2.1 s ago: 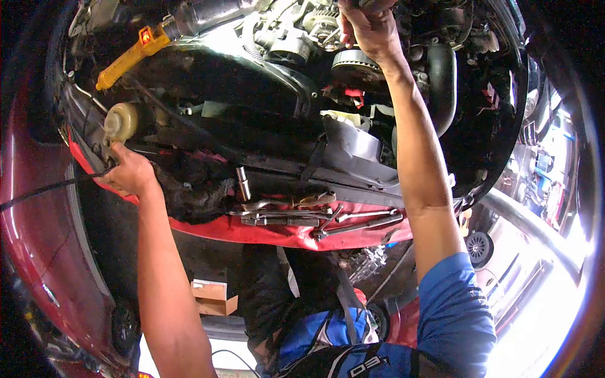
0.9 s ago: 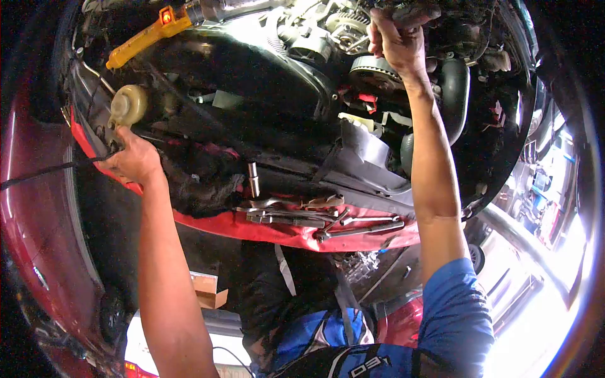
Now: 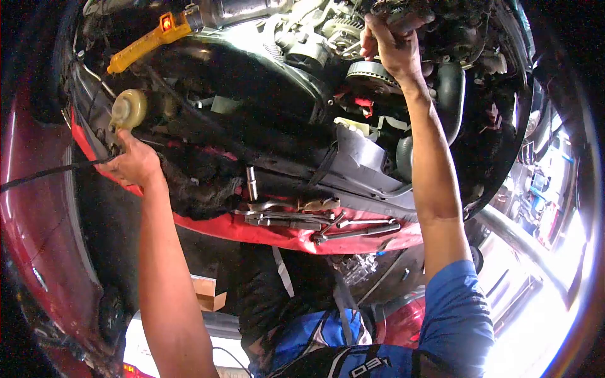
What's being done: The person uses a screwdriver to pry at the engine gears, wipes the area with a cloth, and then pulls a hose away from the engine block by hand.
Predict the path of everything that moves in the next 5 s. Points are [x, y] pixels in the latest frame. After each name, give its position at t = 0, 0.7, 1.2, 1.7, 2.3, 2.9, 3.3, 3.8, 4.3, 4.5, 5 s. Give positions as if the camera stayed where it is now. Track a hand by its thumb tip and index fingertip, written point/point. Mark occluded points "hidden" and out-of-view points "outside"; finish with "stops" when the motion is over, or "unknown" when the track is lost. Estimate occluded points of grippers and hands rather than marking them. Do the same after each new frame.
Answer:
brown-handled screwdriver: [390, 28] [375, 17] [387, 37] [374, 80] [354, 91] [368, 88] [375, 86] [361, 88] stops
right hand: [369, 17]/[368, 36] [352, 11]/[360, 35] [363, 35]/[361, 44] [365, 84]/[360, 71] [353, 96]/[347, 79] [361, 90]/[354, 75] [363, 82]/[357, 72] [361, 93]/[350, 72] [365, 89]/[349, 72] [363, 91]/[347, 71] [369, 100]/[351, 76]

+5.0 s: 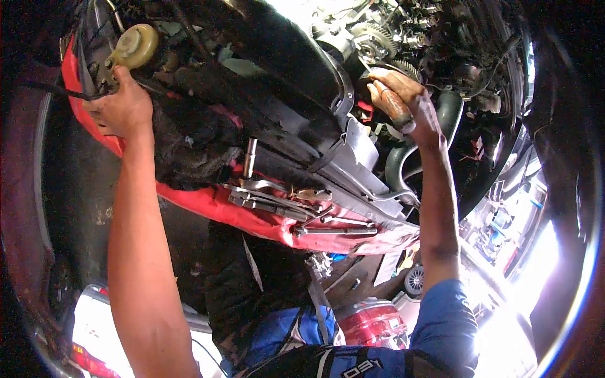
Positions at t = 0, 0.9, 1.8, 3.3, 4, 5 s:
brown-handled screwdriver: [384, 93] [392, 188] [388, 189] stops
dirty black and pink cloth: [197, 145] [194, 138] [357, 51] [363, 62] [362, 54] [343, 44]
left hand: [122, 60]/[84, 108] [222, 147]/[202, 121] [372, 59]/[380, 48] [377, 62]/[386, 60] [372, 56]/[386, 44] [358, 57]/[358, 46]
right hand: [387, 104]/[378, 77] [385, 181]/[399, 173] [376, 184]/[394, 171] stops

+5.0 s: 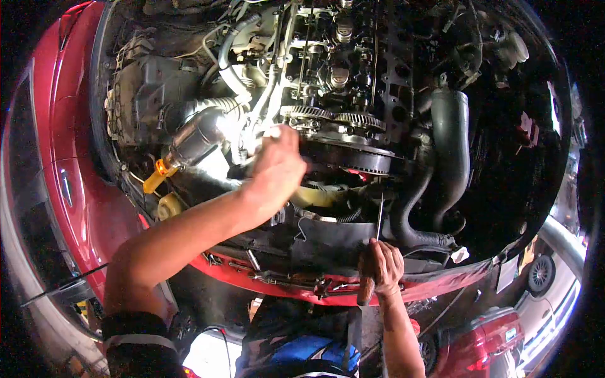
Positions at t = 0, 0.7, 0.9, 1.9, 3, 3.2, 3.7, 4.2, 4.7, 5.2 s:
brown-handled screwdriver: [372, 259] [372, 260] [372, 257] [391, 270] [316, 133] [318, 143] [286, 243] [338, 235] [350, 128] [345, 134]
dirty black and pink cloth: [274, 146] [297, 148] [297, 144] [257, 212] [240, 218] [240, 217] [227, 235] [204, 216] [212, 215] [212, 217]
left hand: [275, 166]/[276, 148] [283, 173]/[299, 143] [290, 164]/[299, 136] [239, 213]/[229, 203] [238, 220]/[223, 210] [238, 220]/[223, 210] [227, 233]/[217, 216] [193, 217]/[184, 210] stops
right hand: [366, 254]/[374, 240] [367, 259]/[374, 239] [367, 255]/[374, 238] [376, 276]/[385, 256] [302, 144]/[301, 139] [307, 151]/[305, 150] [270, 257]/[280, 235] [318, 213]/[318, 200] [324, 120]/[331, 127] [320, 124]/[326, 132]

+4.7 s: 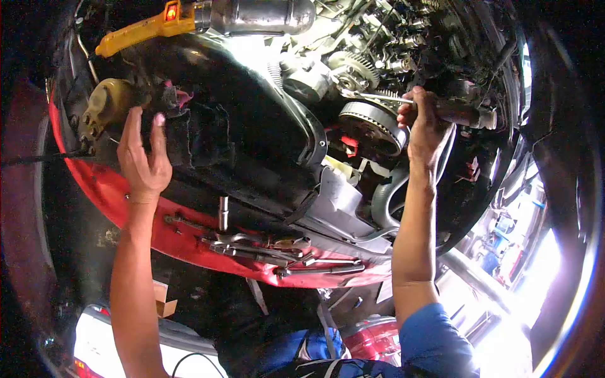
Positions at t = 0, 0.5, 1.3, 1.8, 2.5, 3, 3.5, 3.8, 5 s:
brown-handled screwdriver: [433, 107] [424, 108] [429, 105] [428, 101] [393, 53] [386, 51] [384, 57] [399, 64] [381, 45]
right hand: [416, 89]/[407, 97] [408, 89]/[399, 97] [407, 85]/[401, 94] [406, 85]/[400, 94] [371, 49]/[376, 65] [365, 47]/[373, 63] [359, 61]/[368, 69] [376, 57]/[378, 69] [356, 31]/[367, 55]

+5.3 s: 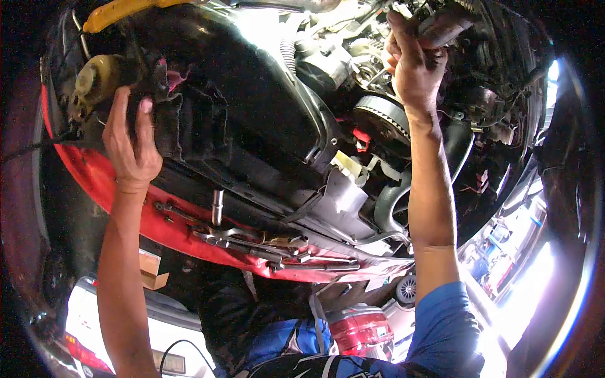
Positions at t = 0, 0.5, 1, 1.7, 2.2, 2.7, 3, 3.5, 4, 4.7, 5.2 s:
brown-handled screwdriver: [418, 42] [422, 48] [425, 50] [425, 51] [417, 47] [418, 51] [417, 50] [412, 47] [411, 43] [416, 48] [424, 74]
right hand: [394, 20]/[400, 49] [398, 21]/[404, 53] [400, 23]/[407, 58] [403, 24]/[405, 56] [393, 26]/[398, 57] [396, 29]/[398, 58] [395, 26]/[398, 56] [391, 22]/[392, 48] [389, 20]/[391, 48] [405, 30]/[403, 59] [396, 58]/[407, 74]

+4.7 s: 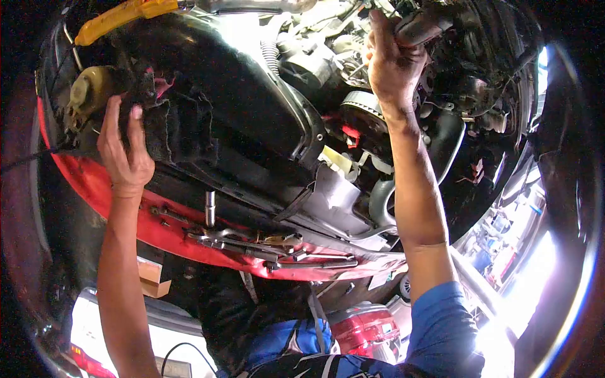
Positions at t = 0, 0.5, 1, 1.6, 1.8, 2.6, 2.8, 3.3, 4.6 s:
brown-handled screwdriver: [395, 40] [403, 64] [468, 116] [370, 240] [366, 242] [363, 239] stops
dirty black and pink cloth: [178, 118] [178, 118] [141, 101] [383, 81] [318, 78] [312, 61] [317, 64] [344, 70] [319, 68]
left hand: [136, 118]/[130, 99] [138, 119]/[133, 101] [127, 109]/[113, 81] [388, 100]/[400, 72] [378, 82]/[364, 64] [332, 99]/[329, 88] [325, 94]/[325, 82] [353, 96]/[349, 75] [342, 104]/[330, 92]
right hand: [383, 22]/[384, 51] [374, 50]/[388, 65] [474, 126]/[469, 105] [353, 229]/[377, 218] [355, 230]/[376, 217] [355, 227]/[373, 216] stops

